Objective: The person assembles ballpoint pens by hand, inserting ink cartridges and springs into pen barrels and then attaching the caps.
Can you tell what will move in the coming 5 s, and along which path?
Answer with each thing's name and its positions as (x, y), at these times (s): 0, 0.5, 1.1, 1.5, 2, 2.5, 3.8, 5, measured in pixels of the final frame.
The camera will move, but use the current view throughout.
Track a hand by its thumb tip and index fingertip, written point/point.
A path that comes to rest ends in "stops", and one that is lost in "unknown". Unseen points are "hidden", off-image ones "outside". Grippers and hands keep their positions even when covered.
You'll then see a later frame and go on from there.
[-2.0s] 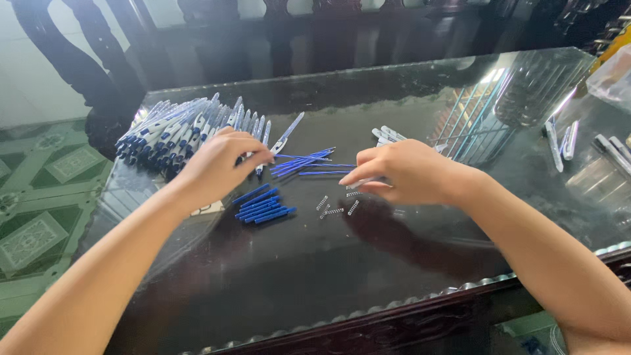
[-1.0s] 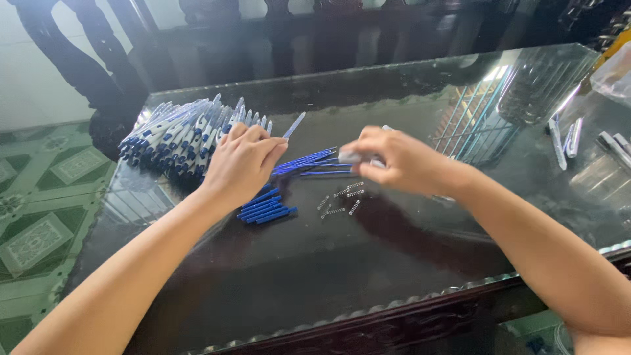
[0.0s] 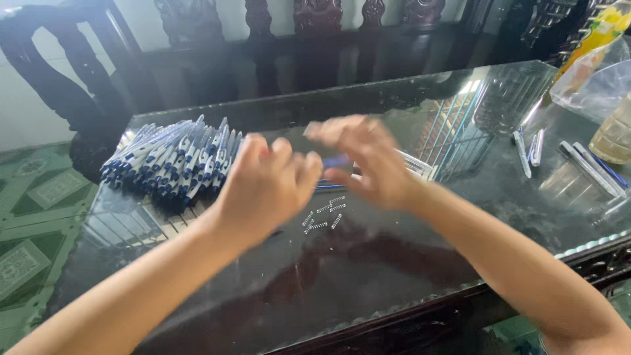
blue and white ballpoint pen: (325, 164) (306, 190) (321, 178) (337, 167) (336, 183) (360, 183) (389, 152) hidden
blue and white ballpoint pen: hidden (245, 161) (245, 161) (245, 161) (245, 161) hidden (261, 167) (312, 187)
thin blue ink cartridge: hidden hidden hidden hidden (291, 187) (299, 173) (294, 173) hidden
blue pen plunger: hidden hidden (277, 187) (250, 211) hidden hidden hidden hidden
left hand: (302, 165)/(308, 161) (267, 188)/(261, 200) (266, 190)/(258, 211) (239, 199)/(218, 217) (278, 195)/(274, 178) (264, 166)/(265, 165) (258, 187)/(244, 189) (293, 193)/(291, 196)
right hand: (314, 182)/(316, 143) (313, 191)/(309, 192) (334, 182)/(300, 173) (350, 165)/(314, 163) (347, 181)/(308, 182) (367, 186)/(337, 186) (390, 146)/(381, 133) (320, 191)/(309, 187)

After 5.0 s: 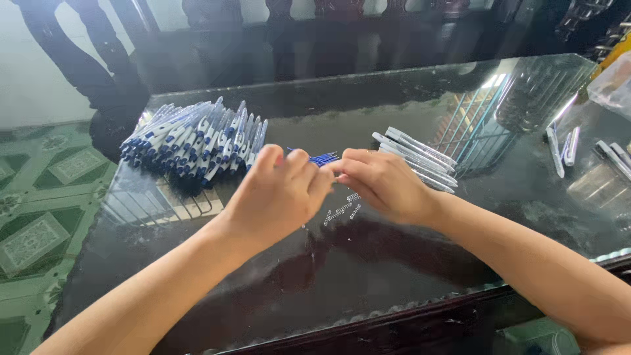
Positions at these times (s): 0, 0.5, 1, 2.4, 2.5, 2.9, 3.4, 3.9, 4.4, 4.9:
blue and white ballpoint pen: (335, 174) (334, 175) (338, 179) (368, 181) (366, 182) (390, 138) (409, 141) hidden hidden hidden
blue and white ballpoint pen: hidden hidden hidden hidden hidden hidden (258, 147) (328, 164) (336, 173) (352, 168)
left hand: (313, 179)/(310, 182) (319, 174)/(293, 182) (309, 180)/(295, 198) (259, 171)/(264, 174) (266, 166)/(264, 168) (259, 160)/(249, 146) (254, 165)/(236, 155) (307, 158)/(297, 171) (309, 165)/(290, 177) (313, 165)/(300, 199)
right hand: (341, 179)/(329, 174) (347, 174)/(349, 177) (339, 189)/(325, 176) (360, 187)/(346, 189) (362, 188)/(352, 189) (407, 141)/(370, 132) (415, 137)/(394, 122) (337, 179)/(332, 139) (346, 172)/(337, 168) (355, 175)/(340, 161)

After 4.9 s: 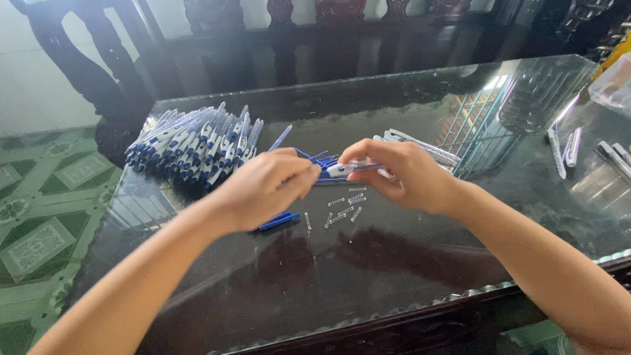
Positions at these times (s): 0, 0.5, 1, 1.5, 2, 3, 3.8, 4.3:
blue and white ballpoint pen: (353, 169) (363, 163) (350, 182) (372, 182) (378, 180) hidden hidden hidden
blue and white ballpoint pen: (278, 141) (278, 141) (278, 141) (278, 141) (277, 144) (268, 126) (315, 167) (319, 178)
thin blue ink cartridge: hidden hidden (323, 184) (301, 159) (305, 163) hidden hidden hidden
blue pen plunger: (321, 173) (259, 204) (261, 205) (263, 205) (263, 205) (263, 205) hidden hidden
left hand: (314, 166)/(302, 199) (249, 198)/(233, 219) (314, 199)/(307, 199) (263, 158)/(267, 163) (267, 162)/(262, 150) (242, 136)/(239, 136) (313, 161)/(301, 173) (314, 174)/(295, 182)
right hand: (356, 176)/(340, 161) (368, 167)/(335, 160) (358, 183)/(325, 182) (381, 185)/(352, 187) (390, 180)/(363, 183) (323, 227)/(305, 190) (338, 173)/(327, 160) (337, 181)/(337, 180)

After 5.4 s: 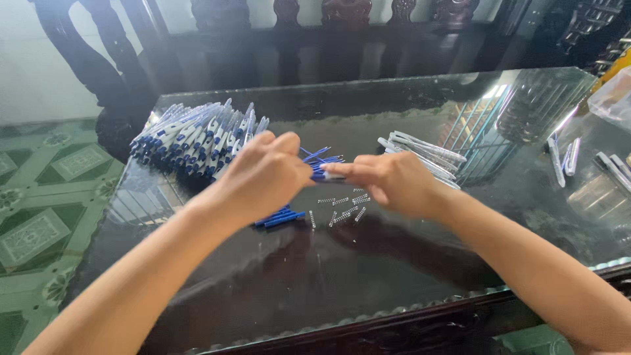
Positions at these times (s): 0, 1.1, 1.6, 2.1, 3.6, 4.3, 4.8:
blue and white ballpoint pen: (340, 174) (349, 175) (375, 183) (414, 133) (424, 142) hidden hidden
blue and white ballpoint pen: hidden hidden hidden hidden (265, 141) (338, 150) (346, 180)
thin blue ink cartridge: hidden (324, 175) (315, 159) (319, 163) hidden hidden hidden
blue pen plunger: (315, 175) (304, 197) (304, 197) (312, 188) (295, 240) stops
left hand: (306, 176)/(297, 186) (309, 180)/(295, 187) (286, 163)/(280, 165) (311, 193)/(307, 188) (259, 155)/(239, 145) (311, 157)/(305, 156) (314, 176)/(302, 189)
right hand: (357, 179)/(329, 168) (368, 175)/(334, 165) (381, 184)/(362, 190) (418, 137)/(396, 126) (409, 131)/(410, 119) (350, 165)/(351, 115) (352, 185)/(341, 182)

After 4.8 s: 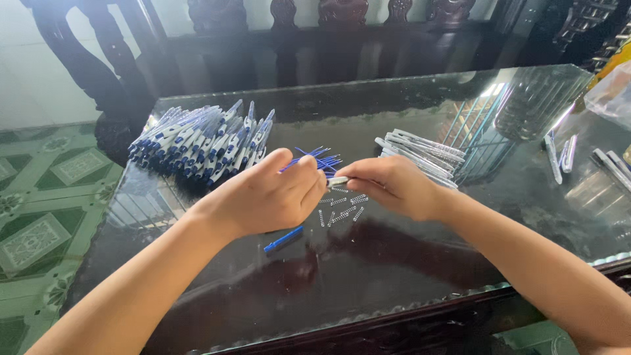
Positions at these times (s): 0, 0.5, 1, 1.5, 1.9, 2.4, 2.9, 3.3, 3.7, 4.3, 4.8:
blue and white ballpoint pen: (341, 180) (365, 162) (375, 153) (356, 178) (375, 180) (412, 138) hidden hidden hidden hidden hidden
blue and white ballpoint pen: hidden hidden hidden hidden hidden hidden hidden (260, 148) (312, 130) (342, 172) (339, 176)
thin blue ink cartridge: hidden hidden (340, 152) (319, 180) (307, 166) (309, 168) hidden hidden hidden hidden hidden
blue pen plunger: hidden (319, 167) (272, 204) (291, 237) stops
left hand: (309, 176)/(298, 190) (309, 169)/(295, 183) (262, 197)/(257, 212) (305, 194)/(307, 177) (270, 162)/(269, 171) (273, 159)/(267, 139) (258, 158)/(247, 151) (256, 164)/(239, 159) (283, 148)/(268, 132) (308, 171)/(302, 178) (312, 183)/(299, 200)
right hand: (347, 185)/(337, 182) (357, 170)/(340, 155) (375, 155)/(345, 148) (359, 181)/(328, 175) (380, 185)/(359, 185) (417, 144)/(396, 134) (419, 147)/(413, 130) (417, 134)/(416, 114) (383, 129)/(381, 90) (345, 174)/(345, 170) (351, 178)/(326, 175)

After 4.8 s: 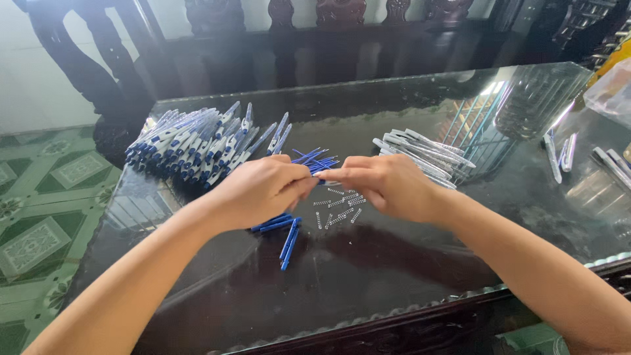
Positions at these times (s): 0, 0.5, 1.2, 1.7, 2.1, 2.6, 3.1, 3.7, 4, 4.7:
blue and white ballpoint pen: (337, 178) (346, 180) (373, 157) (354, 181) (376, 179) (376, 181) (422, 131) hidden hidden hidden
blue and white ballpoint pen: hidden hidden hidden hidden hidden hidden (284, 144) (345, 164) (339, 185) (358, 160)
thin blue ink cartridge: hidden hidden hidden (317, 182) (310, 168) (309, 169) hidden hidden hidden hidden
blue pen plunger: hidden (319, 180) (272, 189) (315, 209) stops
left hand: (310, 186)/(297, 203) (301, 177)/(286, 189) (263, 185)/(258, 209) (310, 191)/(299, 187) (273, 165)/(270, 176) (275, 163)/(265, 146) (262, 164)/(248, 157) (323, 176)/(323, 175) (312, 184)/(304, 192) (261, 197)/(246, 221)
right hand: (349, 180)/(324, 178) (353, 180)/(328, 179) (370, 161)/(347, 155) (364, 185)/(328, 183) (371, 181)/(351, 181) (383, 181)/(376, 185) (433, 137)/(410, 123) (346, 175)/(334, 146) (344, 189)/(340, 186) (377, 163)/(332, 157)

